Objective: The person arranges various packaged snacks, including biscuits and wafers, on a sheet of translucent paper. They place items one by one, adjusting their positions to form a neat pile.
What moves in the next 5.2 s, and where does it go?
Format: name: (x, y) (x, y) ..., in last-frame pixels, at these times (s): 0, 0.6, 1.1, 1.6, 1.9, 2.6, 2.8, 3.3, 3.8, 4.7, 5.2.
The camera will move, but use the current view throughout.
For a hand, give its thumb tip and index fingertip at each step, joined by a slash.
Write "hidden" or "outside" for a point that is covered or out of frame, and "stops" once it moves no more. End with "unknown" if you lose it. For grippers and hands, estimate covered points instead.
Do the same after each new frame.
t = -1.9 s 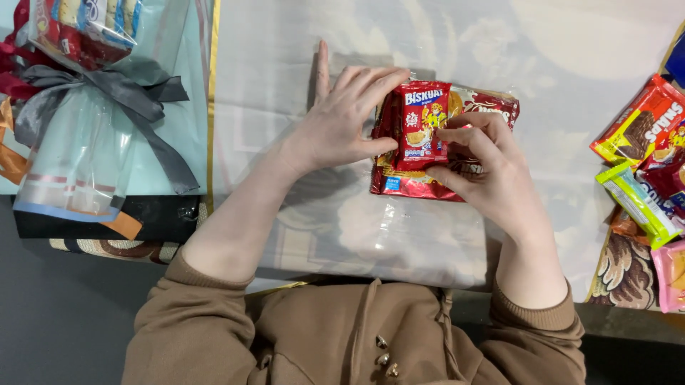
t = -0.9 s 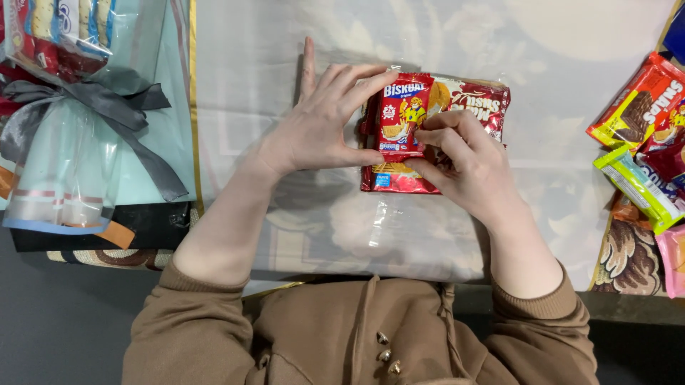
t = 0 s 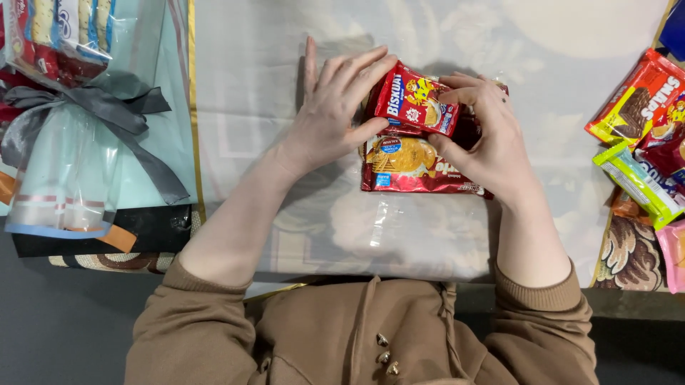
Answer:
red Biskuat packet: (415, 101) (459, 74) (427, 98) (431, 106) (425, 103) stops
orange Snaps packet: (637, 101) (637, 101) (637, 101) (637, 101) (637, 101) (637, 101) (637, 101) (618, 81) (580, 81) stops
maroon round-biscuit packet: hidden hidden hidden hidden hidden outside outside outside outside (680, 118) outside
left hand: (389, 118)/(391, 60) (384, 109)/(388, 65) (392, 126)/(396, 69) (394, 123)/(399, 73) (396, 128)/(394, 58) (396, 134)/(396, 68) (395, 137)/(392, 59) (395, 130)/(394, 64) (392, 131)/(391, 67) (387, 127)/(392, 71) (391, 112)/(399, 80)
right hand: (436, 135)/(446, 100) (468, 109)/(482, 70) (436, 132)/(443, 85) (443, 128)/(451, 85) (437, 127)/(450, 81) (428, 136)/(444, 76) (510, 93)/(527, 61) (592, 116)/(641, 71) (583, 110)/(619, 75) outside outside

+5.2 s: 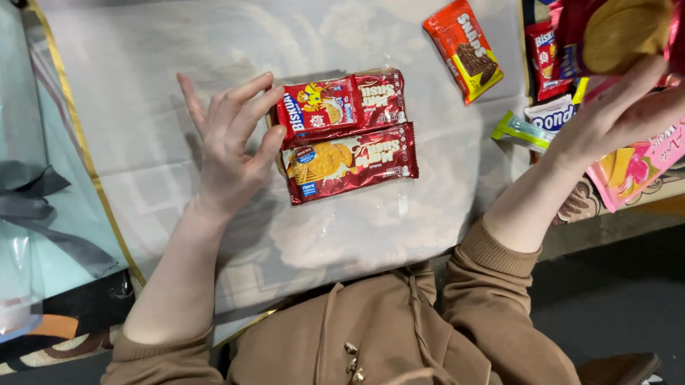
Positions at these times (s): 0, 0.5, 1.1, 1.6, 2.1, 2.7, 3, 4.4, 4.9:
red Biskuat packet: (546, 59) (546, 59) (547, 51) (548, 46) (413, 94) (315, 178) (300, 200) (319, 108) (318, 111)
maroon round-biscuit packet: (621, 34) (343, 202) (236, 140) (219, 114) (200, 107) (208, 132) (326, 158) (331, 166) (333, 165)
pink Ronde packet: (615, 86) (396, 129) (513, 96) (519, 99) stops
left hand: (284, 126)/(280, 95) (341, 204)/(346, 194) (218, 130)/(212, 125) (190, 107)/(197, 112) (173, 102)/(179, 118) (184, 119)/(209, 129) (291, 162)/(287, 165) (331, 181)/(321, 166) (337, 187)/(323, 164)
right hand: (651, 70)/(684, 55) (379, 178)/(375, 185) (548, 36)/(555, 21) (542, 72)/(577, 62) (453, 102)/(468, 94) (345, 181)/(342, 154) (370, 155)/(376, 128) (338, 105)/(327, 76) (337, 113)/(328, 79)

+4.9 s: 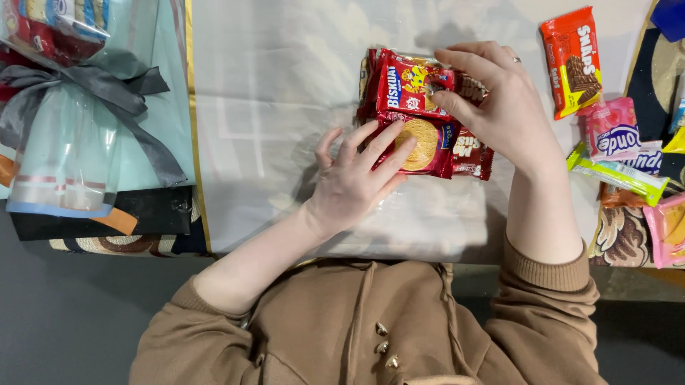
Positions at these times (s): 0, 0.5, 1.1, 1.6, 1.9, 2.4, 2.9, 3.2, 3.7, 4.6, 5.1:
left hand: (409, 167)/(408, 141) (381, 154)/(372, 124) (379, 124)/(373, 81) (380, 114)/(376, 82) (382, 103)/(384, 62) (376, 94)/(373, 63) (392, 168)/(393, 120) (391, 167)/(391, 117) (386, 177)/(370, 122) (401, 160)/(410, 120) (402, 153)/(411, 118)
right hand: (438, 93)/(441, 56) (444, 154)/(455, 115) (458, 117)/(452, 100) (463, 106)/(457, 84) (464, 108)/(455, 87) (469, 106)/(467, 83) (450, 157)/(463, 125) (452, 159)/(466, 128) (449, 161)/(466, 129) (448, 152)/(455, 131) (585, 146)/(642, 118)

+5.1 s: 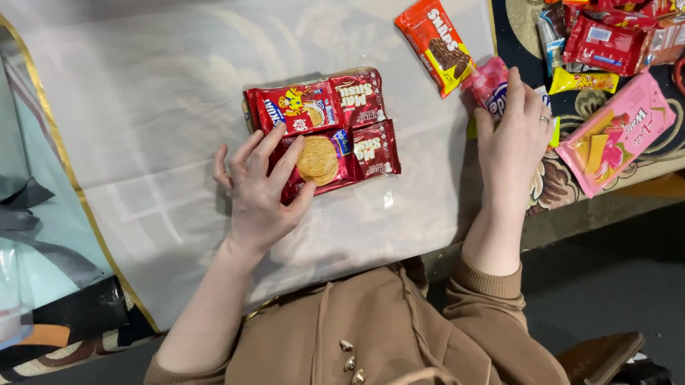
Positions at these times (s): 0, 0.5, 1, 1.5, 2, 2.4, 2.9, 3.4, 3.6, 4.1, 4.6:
pink Ronde packet: (490, 86) (562, 43) (515, 37) stops
green Ahh wafer packet: (553, 132) (553, 132) (518, 124) (394, 115) (364, 126) stops
yellow Ahh wafer packet: (583, 81) (583, 81) (583, 81) (583, 81) (583, 81) (583, 81) (582, 80) (600, 77) (591, 77) (448, 109) (394, 127)
brown and white Ronde packet: hidden hidden hidden hidden hidden hidden hidden (570, 56) (546, 73) (507, 82) (507, 82)
left hand: (310, 175)/(302, 142) (279, 162)/(279, 139) (280, 163)/(282, 143) (298, 170)/(291, 143) (325, 185)/(326, 159) stops
right hand: (480, 111)/(514, 72) (573, 52)/(583, 50) (521, 135)/(534, 117) (400, 139)/(413, 113) (379, 144)/(385, 118) (387, 140)/(390, 115) (579, 102)/(587, 72) (649, 89)/(645, 76) (626, 71)/(626, 48) (435, 110)/(453, 80) (396, 121)/(405, 102)

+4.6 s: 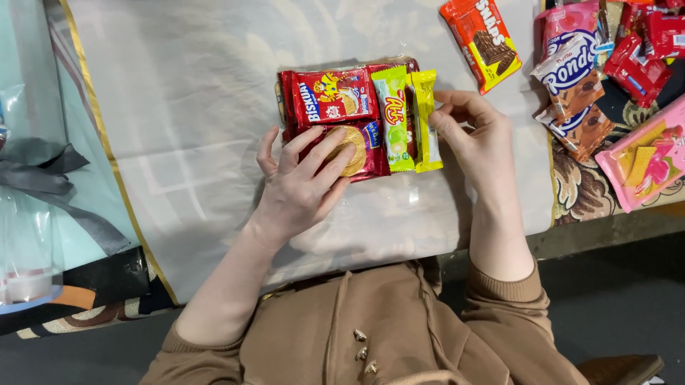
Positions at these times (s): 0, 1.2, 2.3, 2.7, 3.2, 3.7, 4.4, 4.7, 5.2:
orange Snaps packet: (481, 41) (481, 41) (481, 41) (481, 41) (481, 41) (517, 30) (515, 24) stops
green Ahh wafer packet: (394, 119) (394, 119) (394, 119) (394, 119) (394, 119) (394, 119) (393, 113) (401, 111) (503, 93)
yellow Ahh wafer packet: (425, 120) (418, 114) (420, 114) (418, 114) (419, 113) (419, 113) (418, 103) (428, 108) (533, 58)
left hand: (347, 173)/(354, 149) (347, 174)/(354, 149) (299, 142)/(292, 114) (309, 146)/(299, 116) (292, 140)/(291, 117) (291, 142)/(283, 110) (345, 171)/(325, 116) (346, 170)/(325, 117) (337, 163)/(322, 118)
right hand: (428, 114)/(439, 95) (423, 116)/(430, 90) (428, 114)/(435, 93) (424, 115)/(431, 95) (460, 95)/(468, 71) (523, 67)/(533, 40) (392, 127)/(413, 81) (401, 124)/(417, 78) (478, 113)/(522, 60)

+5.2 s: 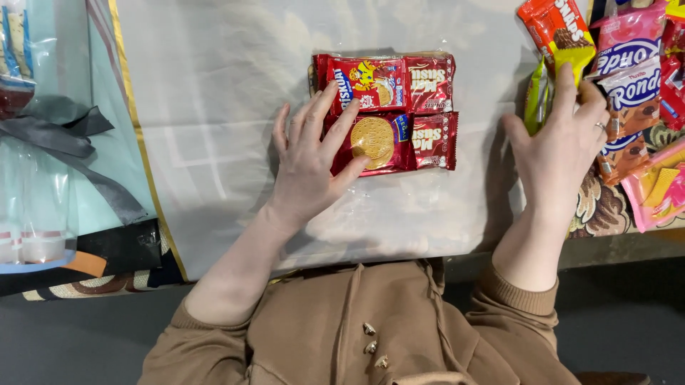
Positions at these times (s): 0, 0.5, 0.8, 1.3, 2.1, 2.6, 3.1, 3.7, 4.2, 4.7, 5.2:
red Biskuat packet: (368, 84) (365, 84) (337, 93) (225, 78) (226, 85) stops
maroon round-biscuit packet: (371, 142) (368, 143) (349, 145) (265, 148) (252, 153) stops
green Ahh wafer packet: (536, 98) (521, 110) stops
yellow Ahh wafer packet: (570, 66) (555, 90) stops
maroon Marie Susu packet: hidden hidden hidden hidden outside outside outside (374, 136) (381, 140) (382, 129) (390, 120)
left hand: (363, 153)/(355, 104) (334, 131)/(324, 90) (315, 120)/(299, 91) (239, 97)/(190, 64) (370, 154)/(373, 136) (367, 151)/(374, 137) (353, 149)/(359, 137) (348, 145)/(348, 135) (335, 156)/(337, 134) (321, 147)/(369, 140) (349, 147)/(342, 118)
right hand: (509, 116)/(563, 66) (373, 163)/(388, 69) (351, 163)/(365, 84) (280, 160)/(274, 85) outside outside outside (414, 110)/(414, 78) (638, 80)/(649, 80) outside (418, 148)/(420, 80)

